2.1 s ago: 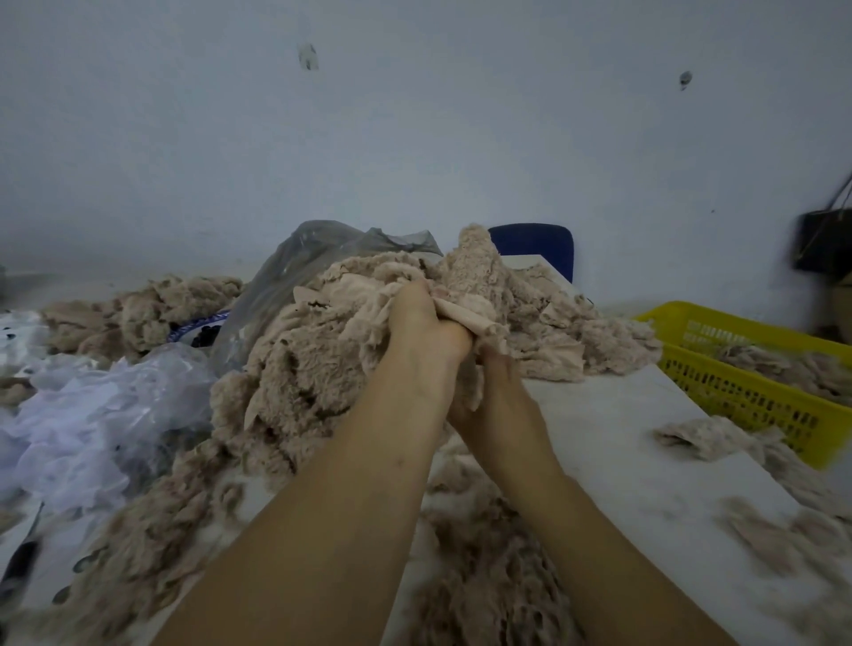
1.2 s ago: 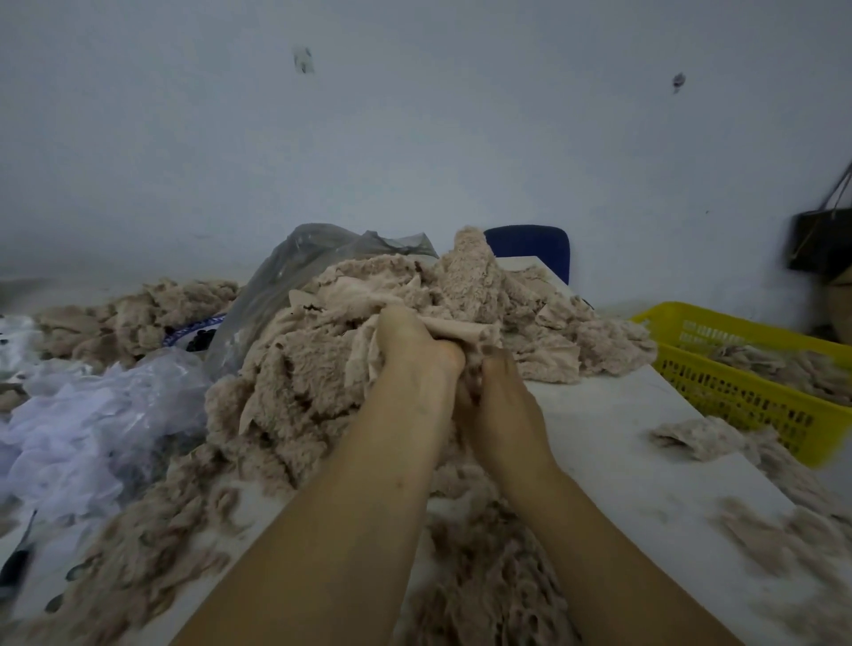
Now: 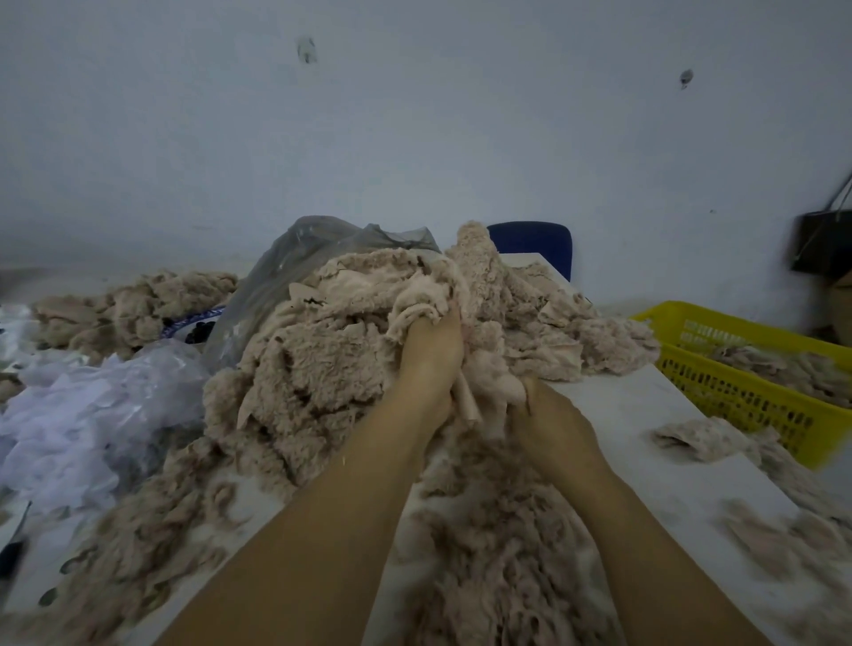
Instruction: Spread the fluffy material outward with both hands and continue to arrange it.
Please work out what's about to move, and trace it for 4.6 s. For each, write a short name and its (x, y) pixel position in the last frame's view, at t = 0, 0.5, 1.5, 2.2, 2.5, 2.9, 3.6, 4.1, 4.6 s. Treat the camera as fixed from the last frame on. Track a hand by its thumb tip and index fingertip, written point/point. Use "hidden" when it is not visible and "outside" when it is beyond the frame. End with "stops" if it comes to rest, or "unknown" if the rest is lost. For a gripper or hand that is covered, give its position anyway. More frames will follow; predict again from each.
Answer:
beige plush fabric piece: (459, 340) (481, 369) (622, 367) stops
beige plush fabric piece: hidden hidden (429, 371) (479, 409) (404, 390) (423, 388) (420, 368) (390, 386) (363, 407)
left hand: (448, 298)/(474, 319) (510, 466)/(502, 467) (425, 367)/(422, 362) (476, 365)/(518, 401) (356, 329)/(378, 330) (381, 384)/(383, 403) (477, 401)/(488, 400) (414, 339)/(431, 373) (319, 385)/(343, 414)
right hand: (509, 394)/(510, 405) (515, 363)/(498, 360) (523, 394)/(511, 396) (485, 375)/(466, 382) (469, 381)/(475, 394) (487, 304)/(469, 309) (448, 321)/(447, 346) (401, 377)/(392, 371) (432, 369)/(432, 356)

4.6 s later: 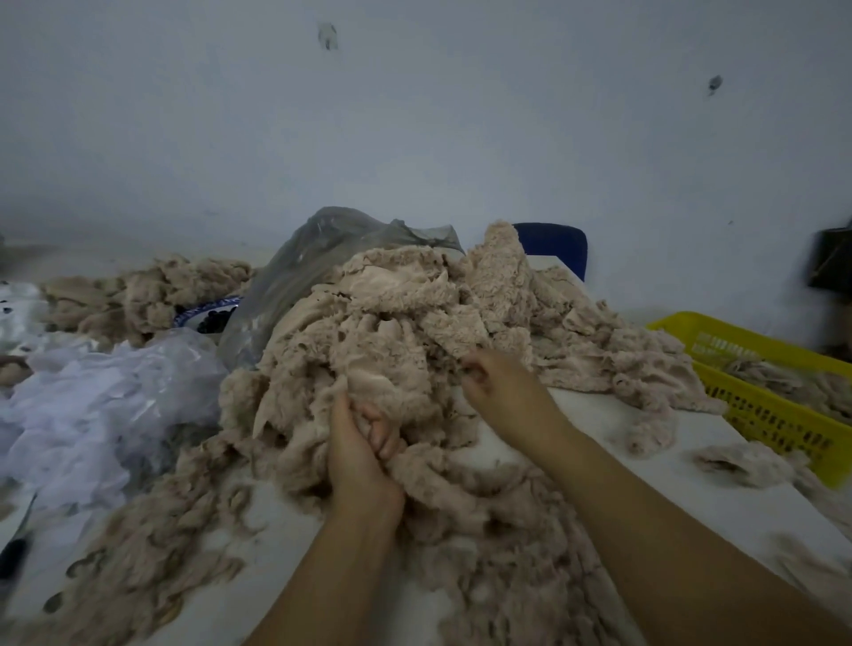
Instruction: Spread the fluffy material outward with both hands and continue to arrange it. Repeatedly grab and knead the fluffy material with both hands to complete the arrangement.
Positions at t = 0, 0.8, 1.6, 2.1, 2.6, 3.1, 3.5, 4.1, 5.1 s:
beige plush fabric piece: (393, 413) (428, 391) (401, 429) (381, 447) (436, 390) (452, 360) (417, 338) (491, 356) (351, 386)
left hand: (346, 387)/(372, 420) (471, 396)/(465, 393) (373, 360)/(387, 395) unknown
right hand: (462, 375)/(461, 361) (486, 336)/(484, 369) (556, 401)/(568, 434) (422, 446)/(434, 458) (515, 354)/(475, 369) (568, 410)/(554, 415) (639, 426)/(630, 418) (589, 385)/(573, 400) (645, 395)/(627, 381)

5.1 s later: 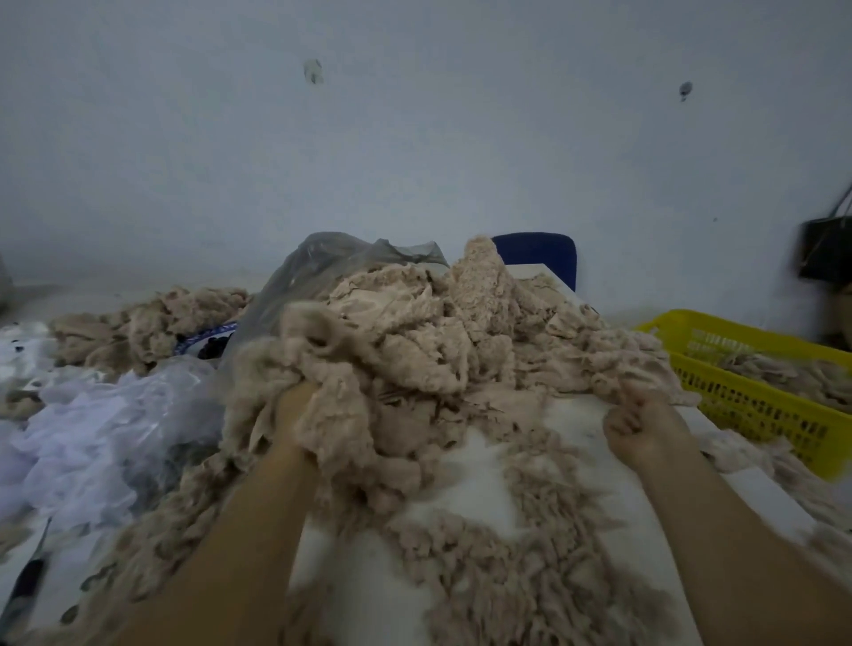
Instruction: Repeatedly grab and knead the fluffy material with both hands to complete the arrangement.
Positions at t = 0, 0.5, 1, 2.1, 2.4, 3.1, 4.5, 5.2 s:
beige plush fabric piece: (339, 400) (437, 387) (551, 397) (657, 395) stops
bunch of beige fluffy fabric: (386, 393) (386, 393) (386, 393) (394, 379) (441, 375) (441, 382) (477, 401) (464, 385)
left hand: (333, 394)/(341, 412) (467, 369)/(488, 374) (494, 388)/(510, 386) (473, 369)/(483, 388) (347, 364)/(340, 363) (375, 358)/(393, 346) (449, 356)/(471, 356) (514, 447)/(506, 474)
right hand: (616, 391)/(601, 380) (440, 400)/(461, 342) (566, 357)/(561, 373) (482, 380)/(469, 398) (607, 386)/(578, 396) (574, 383)/(547, 397) (536, 412)/(532, 432) (550, 329)/(538, 296)

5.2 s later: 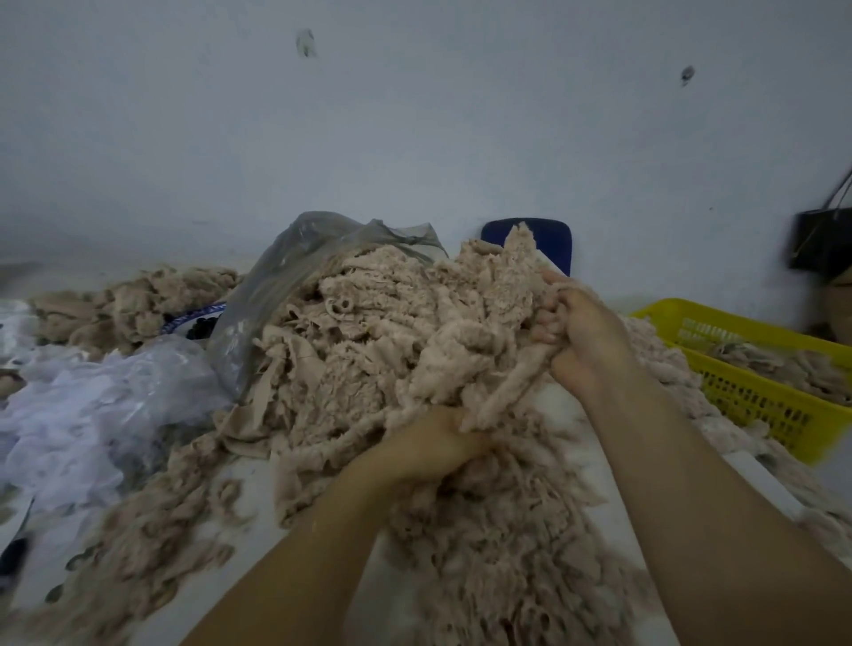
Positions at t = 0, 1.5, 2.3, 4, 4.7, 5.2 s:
bunch of beige fluffy fabric: (459, 366) (417, 368) (426, 396) (460, 398) (475, 388) (462, 410)
left hand: (508, 429)/(500, 455) (328, 303)/(349, 314) (355, 314)/(383, 328) (416, 343)/(418, 355) (367, 329)/(404, 326) (356, 339)/(382, 343)
right hand: (547, 312)/(535, 278) (515, 373)/(499, 405) (491, 355)/(467, 384) (536, 350)/(508, 358) (568, 386)/(548, 380) (583, 330)/(555, 341)

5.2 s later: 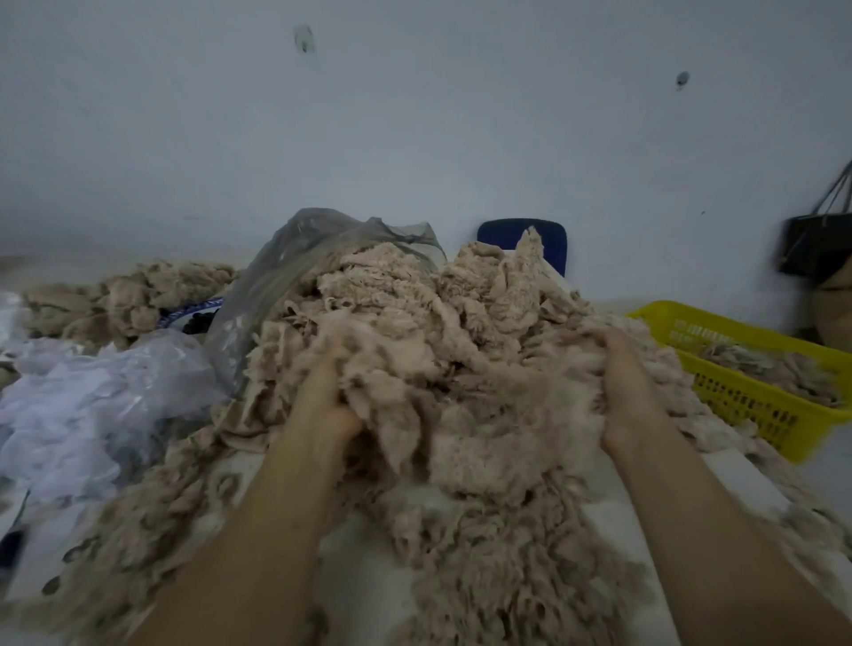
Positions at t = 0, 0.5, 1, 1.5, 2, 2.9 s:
bunch of beige fluffy fabric: (459, 406) (449, 414) (442, 391) (459, 403) (450, 388) (421, 400)
left hand: (356, 335)/(381, 339) (440, 335)/(455, 344) (333, 330)/(369, 319) (428, 370)/(435, 378) (419, 307)/(471, 333) (406, 348)/(440, 346)
right hand: (579, 329)/(552, 339) (458, 382)/(444, 410) (579, 394)/(556, 397) (536, 312)/(522, 332) (476, 290)/(459, 299) (461, 335)/(443, 359)

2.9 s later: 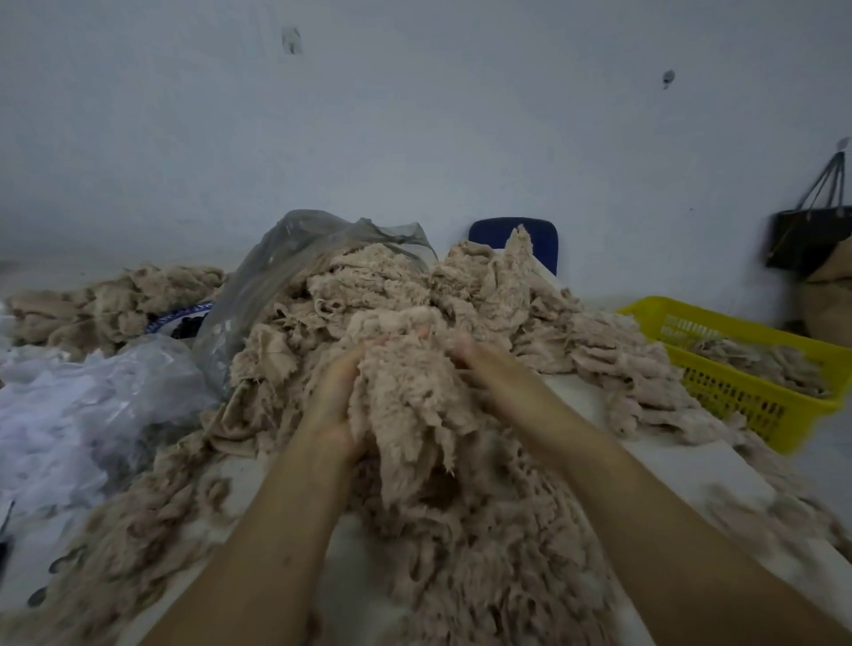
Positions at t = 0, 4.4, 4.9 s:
bunch of beige fluffy fabric: (410, 400) (385, 362) (418, 340)
left hand: (394, 348)/(428, 345) (410, 293)/(404, 297) unknown
right hand: (449, 333)/(433, 358) (509, 384)/(494, 391) (499, 381)/(484, 394)

